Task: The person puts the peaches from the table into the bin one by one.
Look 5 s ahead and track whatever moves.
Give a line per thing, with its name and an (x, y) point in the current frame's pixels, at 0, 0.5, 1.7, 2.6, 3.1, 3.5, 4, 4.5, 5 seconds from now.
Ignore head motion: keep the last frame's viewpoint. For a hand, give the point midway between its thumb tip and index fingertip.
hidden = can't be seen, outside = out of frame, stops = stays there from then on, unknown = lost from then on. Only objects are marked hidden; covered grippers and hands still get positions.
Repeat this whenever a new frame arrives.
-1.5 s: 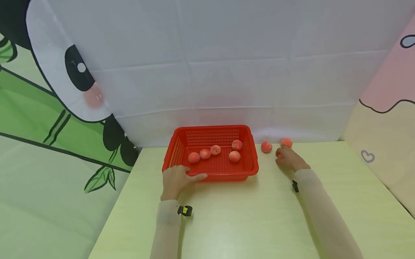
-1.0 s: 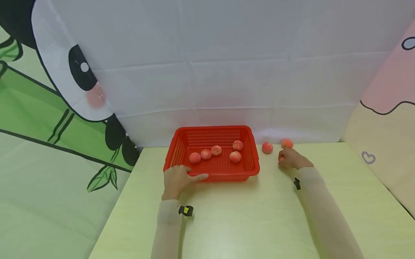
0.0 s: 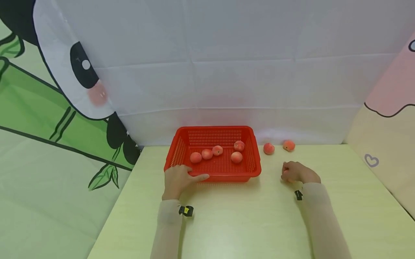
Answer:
pink and yellow peach: (288, 175) (291, 181) (287, 155) (265, 150) (249, 141) (234, 132) (228, 129) (224, 136) (220, 143)
right hand: (279, 177) (282, 180) (274, 158) (255, 151) (235, 141) (223, 134) (217, 131) (215, 139) (209, 145)

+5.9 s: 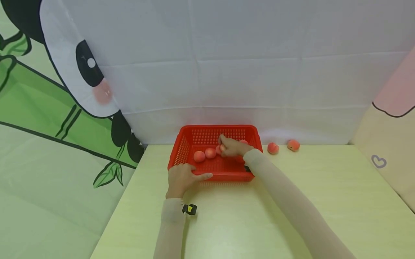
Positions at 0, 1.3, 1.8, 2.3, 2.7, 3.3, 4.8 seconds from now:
pink and yellow peach: (223, 148) (226, 155) stops
right hand: (214, 149) (216, 156) (216, 156) (216, 156) (219, 140) (261, 102) (262, 144)

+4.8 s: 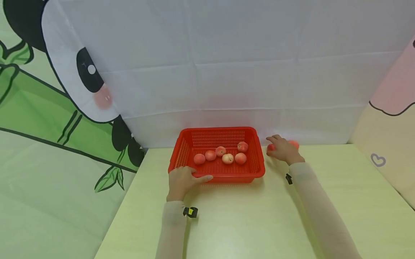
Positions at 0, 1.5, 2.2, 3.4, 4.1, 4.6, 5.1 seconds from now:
pink peach: (271, 149) (272, 152) hidden hidden (231, 129) (225, 135) (220, 141)
right hand: (261, 145) (262, 156) (266, 163) (257, 134) (222, 132) (215, 139) (210, 145)

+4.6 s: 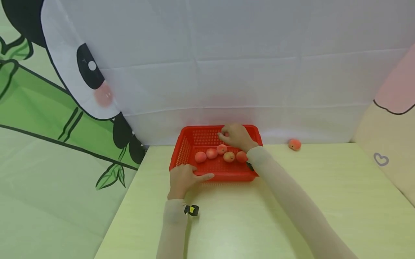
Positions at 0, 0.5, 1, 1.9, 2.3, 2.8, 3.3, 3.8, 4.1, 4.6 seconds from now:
pink peach: (226, 134) (222, 139) (218, 148) (218, 158) (218, 160) stops
right hand: (216, 138) (212, 143) (209, 150) (210, 158) (210, 159) (210, 160) (210, 158) (219, 145) (237, 128) (272, 123)

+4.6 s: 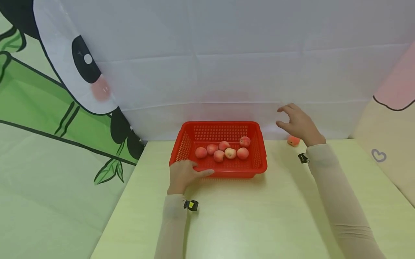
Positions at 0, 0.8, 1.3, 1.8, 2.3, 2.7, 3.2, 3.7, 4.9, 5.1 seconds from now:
right hand: (271, 118) (284, 138) (283, 143) (283, 146) (285, 152) (287, 156) (282, 156) (285, 158) (285, 163) (286, 163)

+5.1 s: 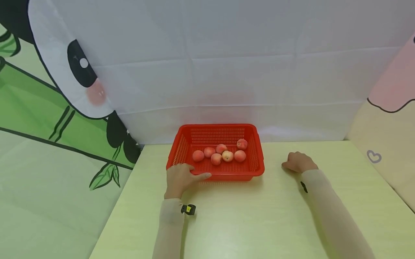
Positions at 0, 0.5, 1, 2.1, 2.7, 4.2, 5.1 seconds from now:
pink peach: hidden hidden hidden (246, 133) (221, 132) (207, 145) (206, 153)
right hand: (283, 165) (284, 169) (284, 169) (240, 136) (212, 134) (199, 148) (199, 153)

